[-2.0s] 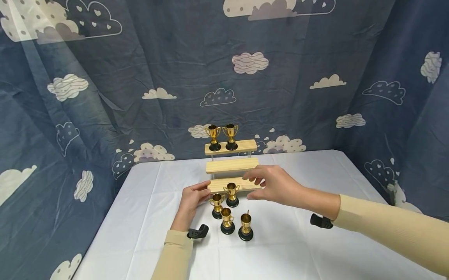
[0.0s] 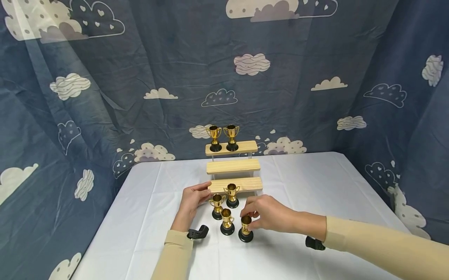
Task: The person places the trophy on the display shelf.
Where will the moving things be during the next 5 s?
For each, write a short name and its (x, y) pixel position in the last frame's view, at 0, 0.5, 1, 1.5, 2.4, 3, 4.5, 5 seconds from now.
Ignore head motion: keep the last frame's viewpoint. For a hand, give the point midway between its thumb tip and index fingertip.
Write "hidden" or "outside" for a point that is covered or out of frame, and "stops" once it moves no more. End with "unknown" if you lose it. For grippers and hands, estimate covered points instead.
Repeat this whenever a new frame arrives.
small gold trophy with black base: (246, 229) (245, 229) (246, 230) (249, 226) (253, 209) (255, 195) (259, 159) (257, 150)
right hand: (250, 223) (251, 223) (251, 224) (254, 221) (259, 203) (261, 189) (267, 153) (265, 143)

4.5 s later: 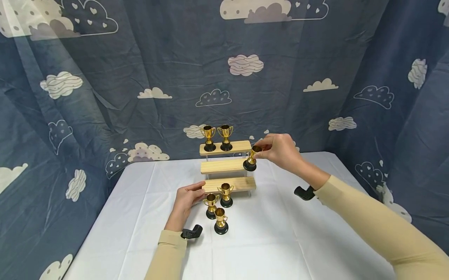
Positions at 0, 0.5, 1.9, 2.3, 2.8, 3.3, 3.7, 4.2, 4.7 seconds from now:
small gold trophy with black base: (253, 159) (251, 149) (242, 136) stops
right hand: (261, 152) (259, 143) (247, 128) (247, 128) (246, 128) (246, 128) (246, 128) (246, 123) (245, 129)

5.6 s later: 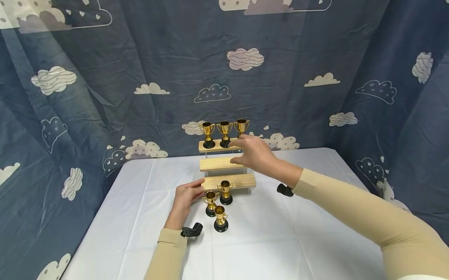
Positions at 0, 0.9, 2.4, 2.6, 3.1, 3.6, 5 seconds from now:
right hand: (235, 155) (230, 173) (228, 186) (228, 186) (229, 187) (229, 186) (231, 178)

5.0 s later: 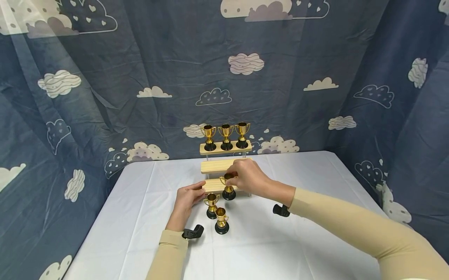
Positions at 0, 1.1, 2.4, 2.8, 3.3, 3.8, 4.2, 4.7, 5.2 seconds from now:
small gold trophy with black base: (229, 187) (222, 165) (220, 157) stops
right hand: (232, 180) (225, 157) (222, 148) (222, 148) (222, 148) (222, 148) (224, 154) (224, 165) (226, 176)

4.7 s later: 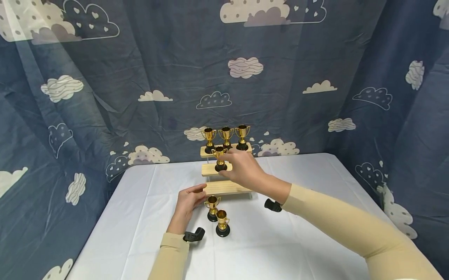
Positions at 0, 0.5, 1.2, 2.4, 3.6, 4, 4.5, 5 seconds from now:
small gold trophy with black base: (222, 223) (222, 223) (222, 223) (222, 224) (222, 225) (225, 223) (229, 218) (233, 211)
right hand: (224, 167) (227, 178) (226, 199) (224, 215) (224, 217) (227, 213) (232, 209) (236, 203)

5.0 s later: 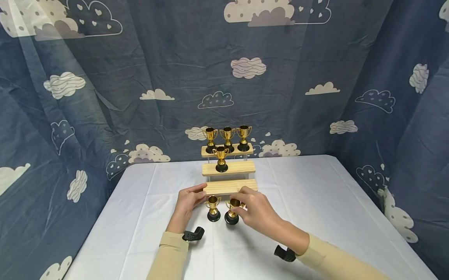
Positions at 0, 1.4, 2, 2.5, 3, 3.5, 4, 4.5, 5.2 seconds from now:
small gold trophy with black base: (234, 212) (239, 190) (240, 179) (240, 174) (242, 170) (241, 165) (240, 162) (238, 158) (238, 159)
right hand: (237, 203) (244, 183) (245, 172) (245, 166) (245, 162) (244, 157) (243, 153) (242, 148) (241, 149)

